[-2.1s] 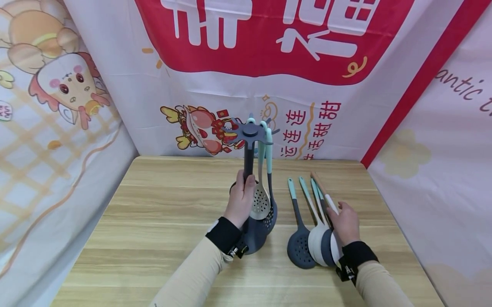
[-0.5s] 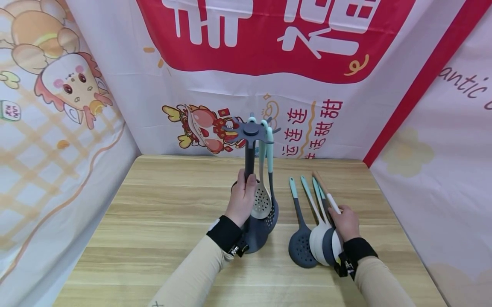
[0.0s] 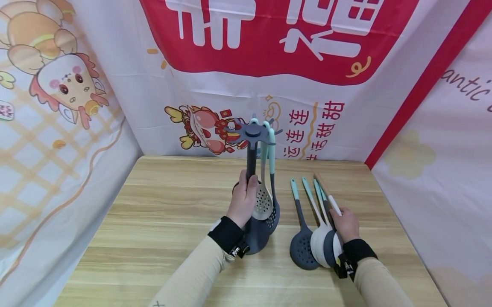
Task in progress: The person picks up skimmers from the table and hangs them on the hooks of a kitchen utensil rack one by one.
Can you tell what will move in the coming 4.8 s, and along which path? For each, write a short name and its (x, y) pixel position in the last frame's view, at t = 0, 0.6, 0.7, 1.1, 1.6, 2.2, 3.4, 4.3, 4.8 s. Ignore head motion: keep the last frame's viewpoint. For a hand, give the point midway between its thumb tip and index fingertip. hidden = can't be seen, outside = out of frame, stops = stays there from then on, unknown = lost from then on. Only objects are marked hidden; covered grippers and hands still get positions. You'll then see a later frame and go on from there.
white skimmer with wooden handle: (338, 211) (340, 210) (339, 210) (336, 207) (329, 202) (328, 200) (323, 197) (323, 194) (322, 192)
right hand: (331, 212) (333, 210) (333, 210) (329, 206) (321, 201) (320, 200) (314, 195) (315, 193) (314, 189)

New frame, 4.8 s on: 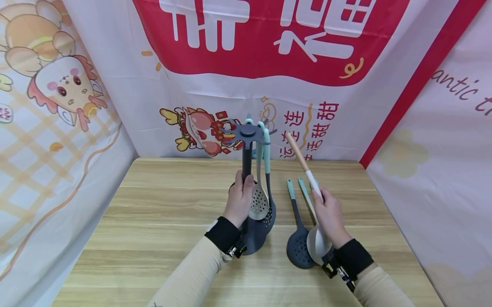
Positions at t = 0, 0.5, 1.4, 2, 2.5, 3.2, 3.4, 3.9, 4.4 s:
white skimmer with wooden handle: (317, 192) (317, 190) (317, 190) (316, 192) (314, 193) (311, 195) (309, 196) (305, 199) (301, 202)
right hand: (310, 189) (308, 187) (309, 189) (308, 196) (306, 199) (303, 202) (302, 203) (300, 208) (298, 209)

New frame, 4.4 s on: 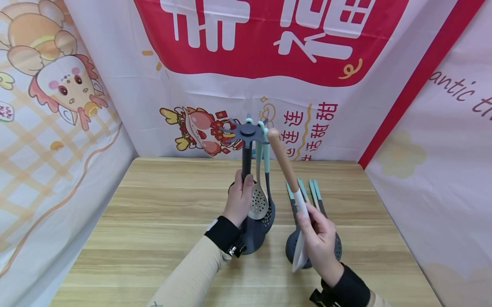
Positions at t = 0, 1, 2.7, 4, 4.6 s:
white skimmer with wooden handle: (300, 200) (296, 200) (294, 200) (275, 195) (269, 193)
right hand: (297, 207) (294, 209) (291, 209) (268, 205) (261, 203)

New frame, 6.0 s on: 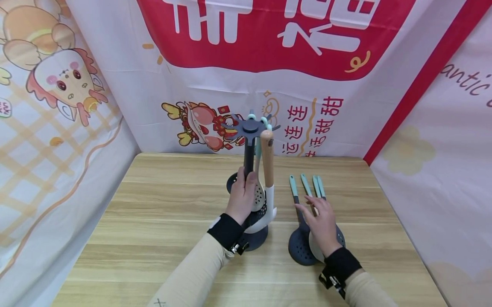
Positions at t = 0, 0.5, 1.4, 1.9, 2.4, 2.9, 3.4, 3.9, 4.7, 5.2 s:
dark gray skimmer with mint handle: (328, 213) (328, 213) (328, 213) (328, 213) (328, 212) (328, 211) (328, 211) (330, 209) (327, 203) (327, 200)
right hand: (296, 201) (304, 203) (319, 204) (325, 205) (325, 206) (326, 208) (326, 208) (324, 208) (322, 205) (322, 200)

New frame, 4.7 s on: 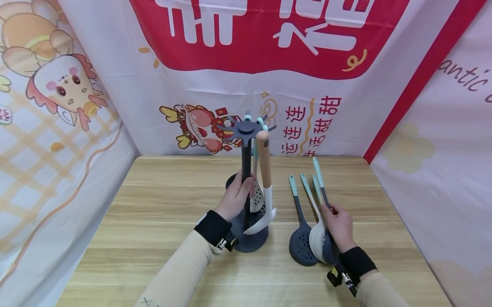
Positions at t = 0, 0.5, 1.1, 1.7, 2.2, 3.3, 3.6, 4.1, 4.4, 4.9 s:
dark gray skimmer with mint handle: (327, 203) (327, 200) (325, 194) (322, 194) (321, 195) (315, 199) (311, 199) stops
dark gray utensil rack: (246, 182) (246, 183) (249, 182) (251, 182) (251, 181) (252, 182) (251, 182) (251, 182) (251, 181) (256, 178)
left hand: (251, 177) (250, 177) (253, 176) (254, 176) (255, 170) (253, 166) (252, 171) (253, 171) (253, 171) (258, 167)
right hand: (322, 205) (322, 201) (318, 194) (315, 195) (314, 196) (307, 198) (303, 200) stops

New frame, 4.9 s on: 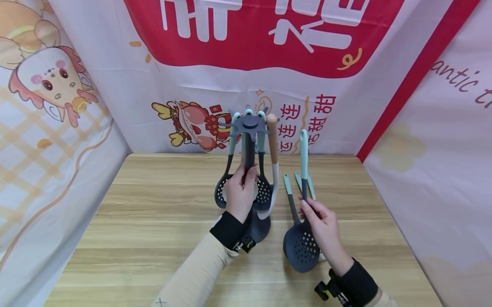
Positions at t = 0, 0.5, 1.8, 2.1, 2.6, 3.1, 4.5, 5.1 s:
dark gray skimmer with mint handle: (304, 198) (303, 196) (297, 191) (296, 191) (295, 191) (294, 191) (281, 188) (275, 185)
right hand: (297, 199) (295, 199) (289, 197) (288, 197) (288, 197) (288, 198) (274, 194) (267, 192)

